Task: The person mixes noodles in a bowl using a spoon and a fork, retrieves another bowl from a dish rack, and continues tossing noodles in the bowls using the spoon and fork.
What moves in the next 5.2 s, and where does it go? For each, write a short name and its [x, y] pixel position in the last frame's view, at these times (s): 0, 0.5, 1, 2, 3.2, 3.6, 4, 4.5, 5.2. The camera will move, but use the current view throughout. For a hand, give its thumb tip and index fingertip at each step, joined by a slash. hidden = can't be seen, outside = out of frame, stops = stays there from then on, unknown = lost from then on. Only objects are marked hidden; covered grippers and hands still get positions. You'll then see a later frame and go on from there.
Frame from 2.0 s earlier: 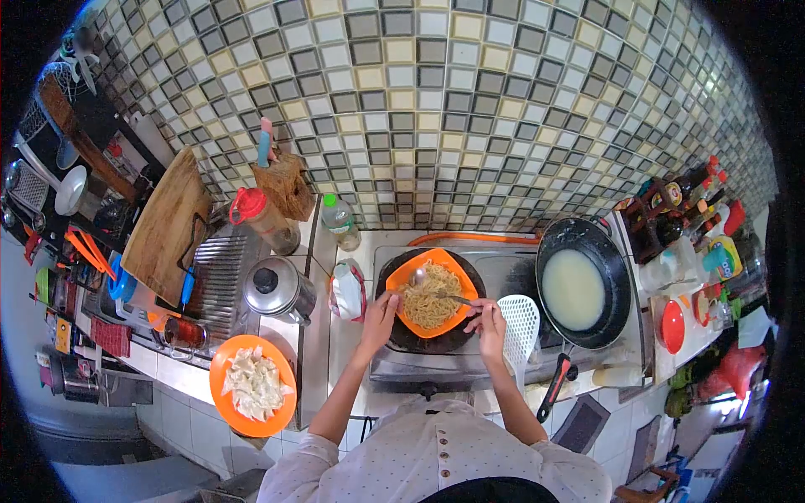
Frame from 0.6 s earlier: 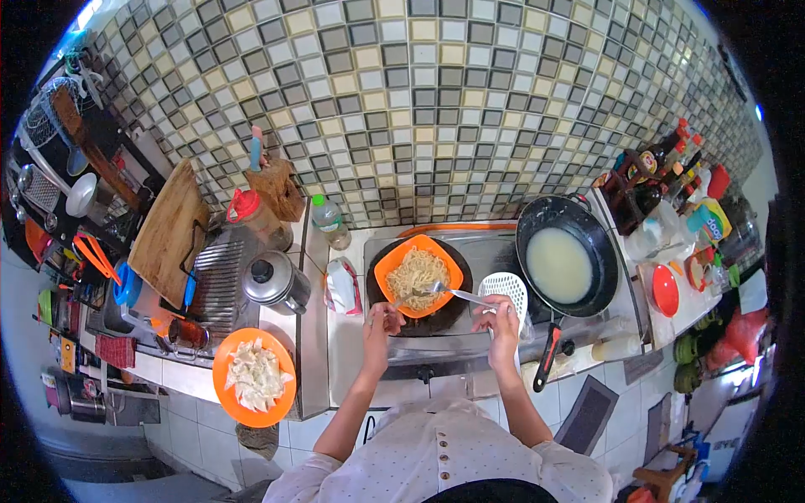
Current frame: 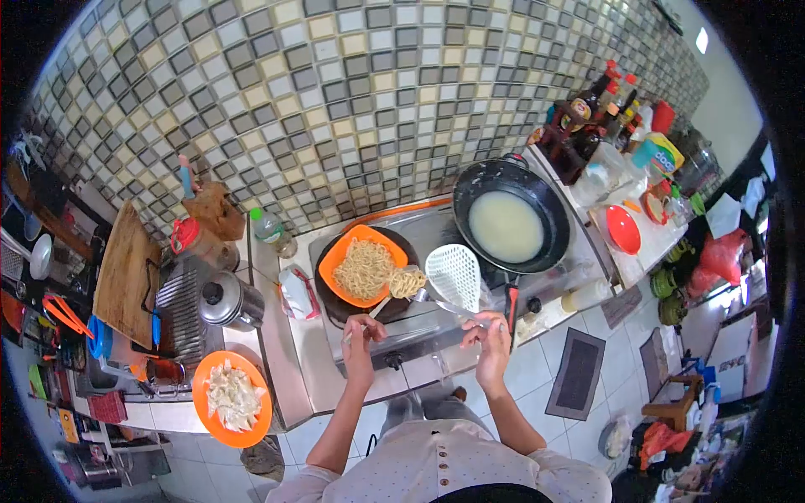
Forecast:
metal spoon: [382, 303] [579, 329] [647, 302] [632, 224] [628, 226] [632, 231] [631, 232] [637, 229] [630, 226]
metal fork: [450, 307] [619, 336] [667, 318] [670, 229] [672, 220] [665, 225] [656, 218] [650, 219] [651, 224]
small portion of noodles: [405, 283] [598, 310] [657, 291] [652, 220] [655, 214] [651, 224] [642, 219] stops
left hand: [352, 322]/[371, 325] [559, 340]/[564, 344] [635, 299]/[636, 308] [630, 230]/[629, 240] [626, 232]/[626, 239] [630, 234]/[629, 244] [628, 232]/[628, 245] [635, 231]/[634, 245] [629, 230]/[628, 241]
right hand: [499, 319]/[476, 317] [649, 353]/[634, 347] [683, 337]/[674, 330] [688, 234]/[680, 235] [695, 222]/[688, 224] [683, 221]/[677, 226] [671, 215]/[662, 219] [660, 220]/[655, 218] [659, 224]/[655, 222]

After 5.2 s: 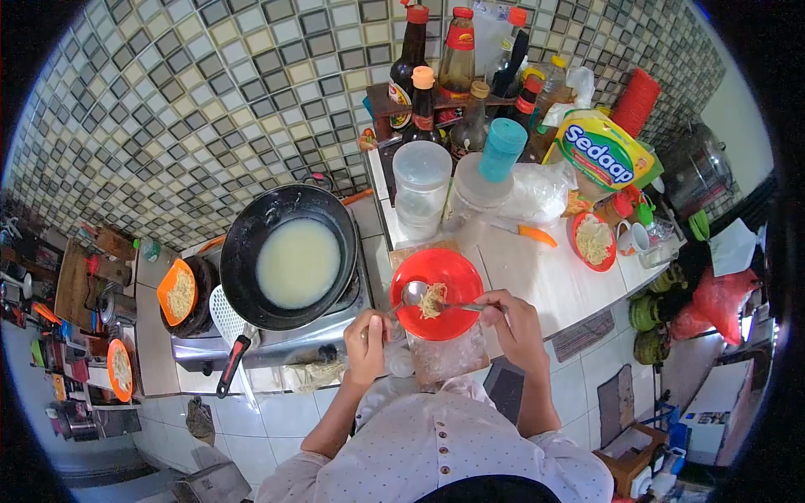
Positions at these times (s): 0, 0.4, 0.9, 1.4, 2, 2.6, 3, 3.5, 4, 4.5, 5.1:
metal fork: [465, 306] [459, 307] [464, 303] [474, 297] [455, 305] [465, 303] [457, 304] [460, 299] [469, 296] [489, 290] [487, 296]
left hand: [375, 315]/[386, 329] [364, 315]/[377, 330] [364, 316]/[378, 332] [363, 317]/[376, 332] [360, 318]/[373, 331] [359, 319]/[373, 333] [368, 320]/[381, 337] [380, 316]/[384, 334] [385, 315]/[388, 333] [371, 316]/[381, 336] [360, 319]/[371, 337]
right hand: [488, 308]/[485, 301] [480, 315]/[478, 308] [480, 313]/[485, 310] [499, 301]/[498, 298] [476, 318]/[469, 309] [478, 320]/[480, 314] [473, 317]/[474, 312] [476, 308]/[468, 301] [496, 293]/[482, 295] [520, 289]/[503, 290] [522, 291]/[504, 294]

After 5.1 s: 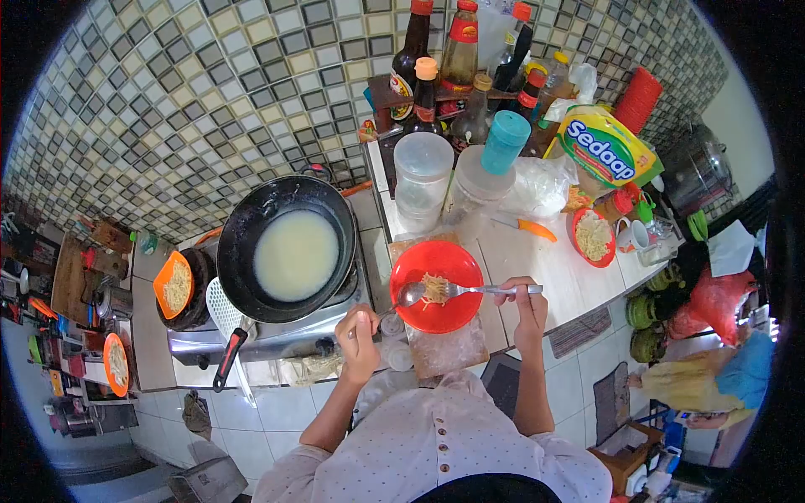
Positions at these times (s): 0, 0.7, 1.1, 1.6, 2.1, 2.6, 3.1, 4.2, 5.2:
metal spoon: [396, 306] [412, 277] [477, 306] [480, 320] [466, 302] [452, 293] [468, 279] [457, 285] [467, 275]
metal fork: [488, 289] [457, 308] [434, 308] [443, 320] [428, 323] [416, 317] [391, 307] [385, 290] [397, 285]
left hand: [360, 311]/[370, 330] [388, 326]/[402, 329] [459, 361]/[459, 356] [434, 330]/[440, 345] [419, 330]/[425, 347] [406, 341]/[408, 356] [386, 332]/[393, 344] [400, 295]/[388, 315] [402, 299]/[394, 316]
right hand: [524, 284]/[505, 287] [478, 316]/[470, 311] [465, 330]/[443, 329] [472, 328]/[448, 346] [474, 325]/[468, 328] [470, 312]/[464, 298] [485, 288]/[486, 284] [474, 284]/[478, 286] [481, 271]/[487, 277]

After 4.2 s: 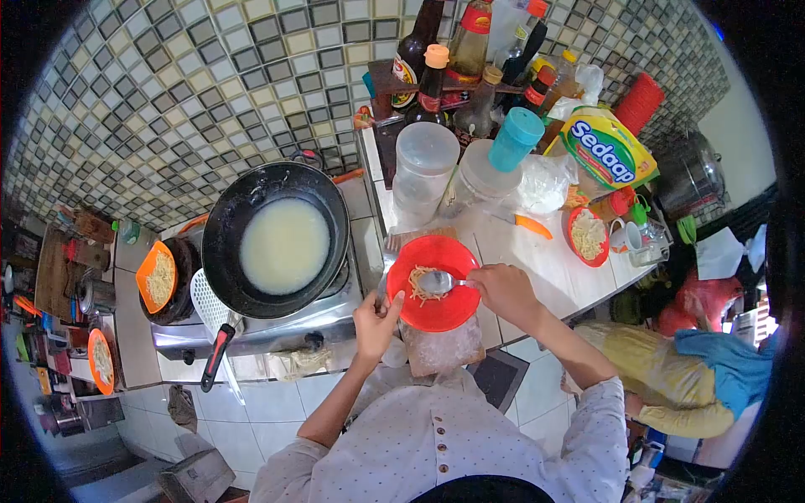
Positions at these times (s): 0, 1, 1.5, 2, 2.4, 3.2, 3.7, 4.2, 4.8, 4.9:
metal spoon: [457, 283] [467, 273] [471, 269] [448, 291] [453, 302] [449, 304] [473, 304] [443, 293] [466, 305] [473, 299]
metal fork: [382, 287] [395, 281] stops
right hand: [475, 282]/[478, 284] [483, 269]/[487, 275] [491, 272]/[497, 274] [459, 295]/[469, 297] [464, 308]/[473, 309] [459, 306]/[470, 307] [484, 303]/[495, 302] [455, 297]/[465, 302] [478, 305]/[489, 306] [484, 297]/[495, 300]

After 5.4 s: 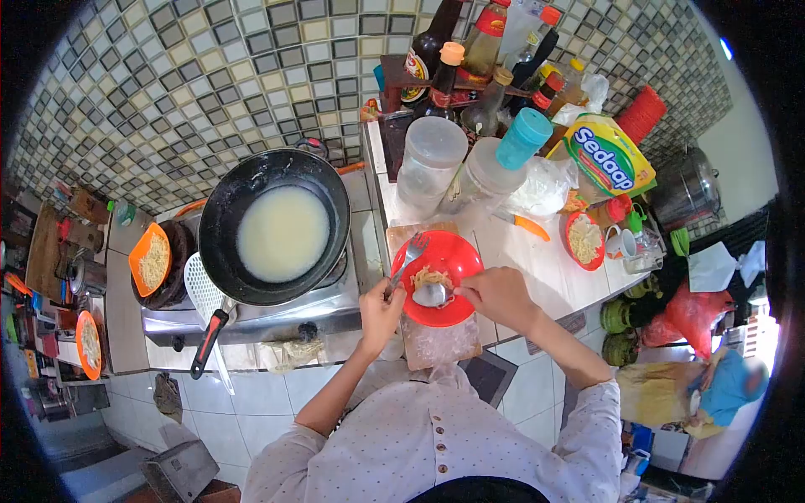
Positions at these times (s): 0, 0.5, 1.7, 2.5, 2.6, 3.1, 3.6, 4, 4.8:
metal spoon: [449, 293] [481, 278] [482, 274] [486, 268] [482, 270] [466, 272] [457, 282] [469, 291] [473, 282]
right hand: [463, 291]/[471, 293] [492, 272]/[502, 275] [498, 273]/[500, 280] [502, 267]/[509, 271] [502, 269]/[507, 276] [485, 272]/[487, 266] [479, 286]/[476, 281] [491, 301]/[486, 294] [495, 285]/[491, 282]

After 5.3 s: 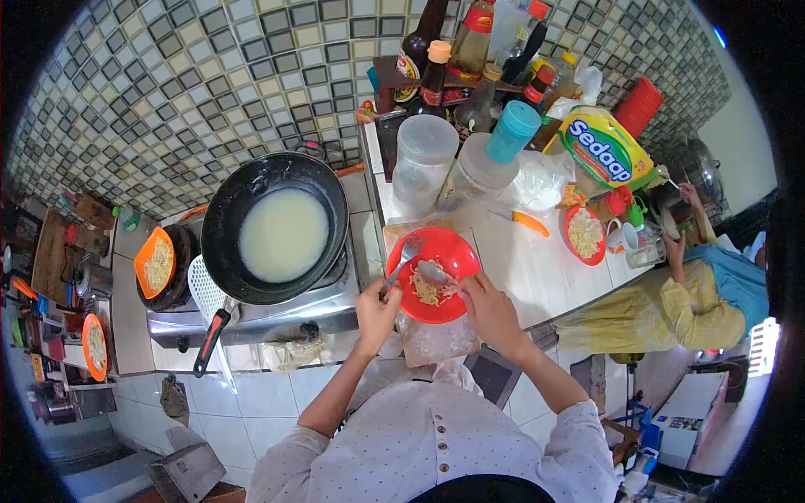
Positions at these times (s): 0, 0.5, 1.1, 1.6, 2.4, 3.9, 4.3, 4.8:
metal spoon: [449, 279] [471, 285] [464, 286] [483, 281] [479, 270] [451, 283] [471, 268] [453, 283]
right hand: [465, 294]/[467, 290] [490, 295]/[488, 292] [482, 290]/[487, 288] [505, 286]/[508, 283] [503, 256]/[500, 259] [477, 282]/[471, 278] [491, 261]/[487, 261] [473, 276]/[470, 275]

